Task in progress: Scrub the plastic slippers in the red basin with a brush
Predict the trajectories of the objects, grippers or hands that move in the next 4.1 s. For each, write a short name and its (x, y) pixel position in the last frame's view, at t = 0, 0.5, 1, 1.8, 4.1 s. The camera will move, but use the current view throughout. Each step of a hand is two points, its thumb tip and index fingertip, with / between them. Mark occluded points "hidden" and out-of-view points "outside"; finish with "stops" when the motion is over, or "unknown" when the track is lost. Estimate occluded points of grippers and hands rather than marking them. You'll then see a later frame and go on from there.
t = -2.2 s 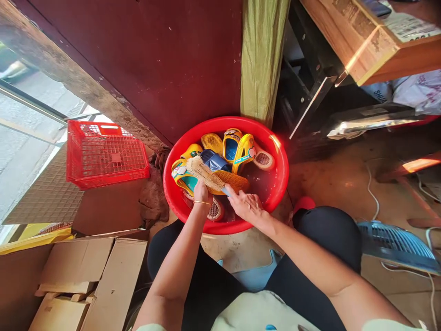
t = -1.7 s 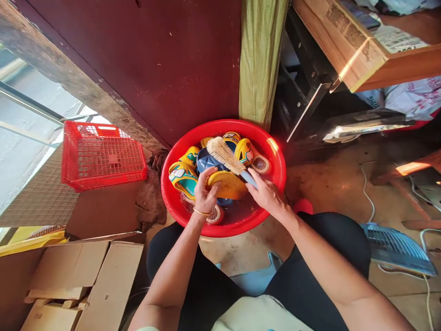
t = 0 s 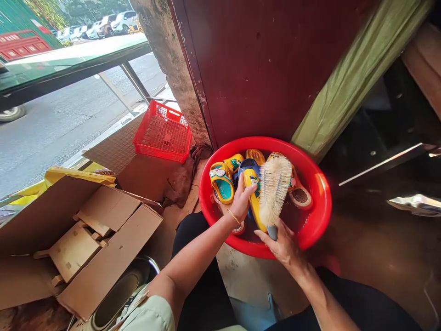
scrub brush with blue handle: (274, 193) (261, 186) (257, 193) (265, 210) (256, 210)
yellow dinosaur slipper: hidden (248, 194) (248, 207) hidden (255, 166)
right hand: (259, 229)/(263, 225) (271, 226)/(267, 208) (275, 236)/(265, 215) (286, 244)/(276, 225) (275, 238)/(266, 220)

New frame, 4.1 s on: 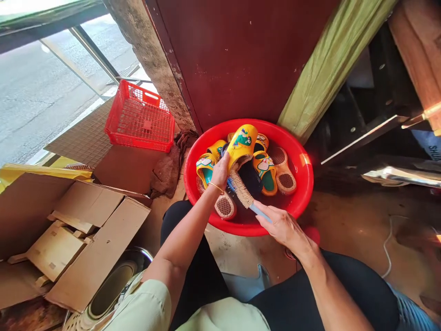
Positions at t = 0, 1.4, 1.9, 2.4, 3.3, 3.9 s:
scrub brush with blue handle: (243, 192) (277, 180) (276, 189) (276, 190) (274, 178) (257, 165)
yellow dinosaur slipper: (240, 149) (211, 159) (217, 161) stops
yellow slipper with teal insole: (265, 173) (265, 173) (265, 173) (268, 184) (256, 189) (239, 174)
left hand: (229, 153)/(236, 154) (211, 167)/(206, 159) (256, 197)/(255, 179) (261, 191)/(251, 184) (245, 184)/(239, 162) (250, 183)/(237, 158)
right hand: (261, 217)/(253, 201) (285, 203)/(282, 194) (290, 211)/(285, 206) (287, 212)/(281, 206) (275, 201)/(271, 193) (269, 196)/(268, 182)

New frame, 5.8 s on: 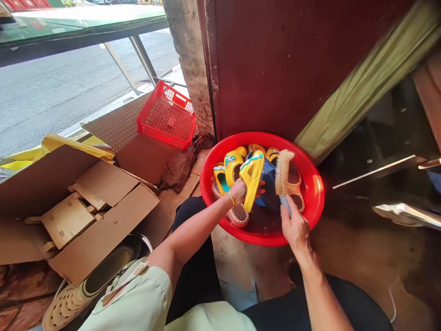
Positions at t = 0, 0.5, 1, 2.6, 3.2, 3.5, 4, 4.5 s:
scrub brush with blue handle: (283, 177) (283, 173) (316, 188) (312, 192) (270, 190) (294, 178) (288, 178) (288, 195)
yellow slipper with teal insole: (252, 179) (259, 179) (231, 169) (221, 163) stops
beige slipper: (295, 188) (295, 188) (295, 188) (283, 206) (274, 180) (269, 185) (268, 189) (265, 182)
left hand: (253, 176)/(259, 178) (257, 185)/(254, 175) (232, 168)/(223, 150) (293, 204)/(286, 190) (261, 204)/(256, 173) (261, 206)/(258, 177) (261, 210)/(258, 185) (261, 205)/(253, 183)
right hand: (282, 210)/(284, 196) (281, 211)/(283, 196) (316, 216)/(318, 203) (319, 221)/(310, 210) (279, 222)/(279, 204) (295, 203)/(296, 192) (294, 208)/(294, 195) (289, 218)/(288, 211)

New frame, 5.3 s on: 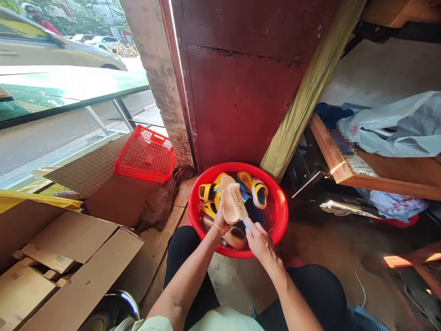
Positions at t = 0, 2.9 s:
scrub brush with blue handle: (239, 204) (264, 202)
beige slipper: (229, 200) (216, 200)
navy blue slipper: (252, 210) (240, 198)
left hand: (223, 201)/(235, 203) (253, 215)/(251, 209)
right hand: (248, 230)/(245, 218) (267, 213)/(265, 206)

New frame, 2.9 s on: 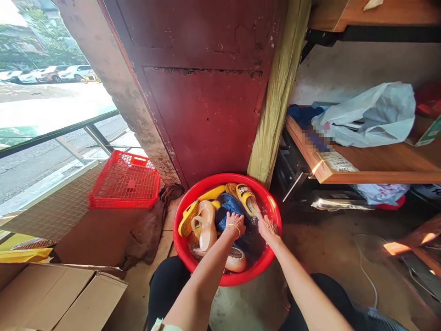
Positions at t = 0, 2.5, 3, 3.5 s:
scrub brush with blue handle: (256, 211) (235, 246) (234, 205) (256, 196)
yellow slipper with blue insole: (246, 198) hidden hidden (211, 221)
navy blue slipper: (229, 211) (249, 215) stops
right hand: (260, 222)/(258, 215) (260, 268)/(252, 255) (246, 229)/(244, 218) (263, 214)/(262, 204)

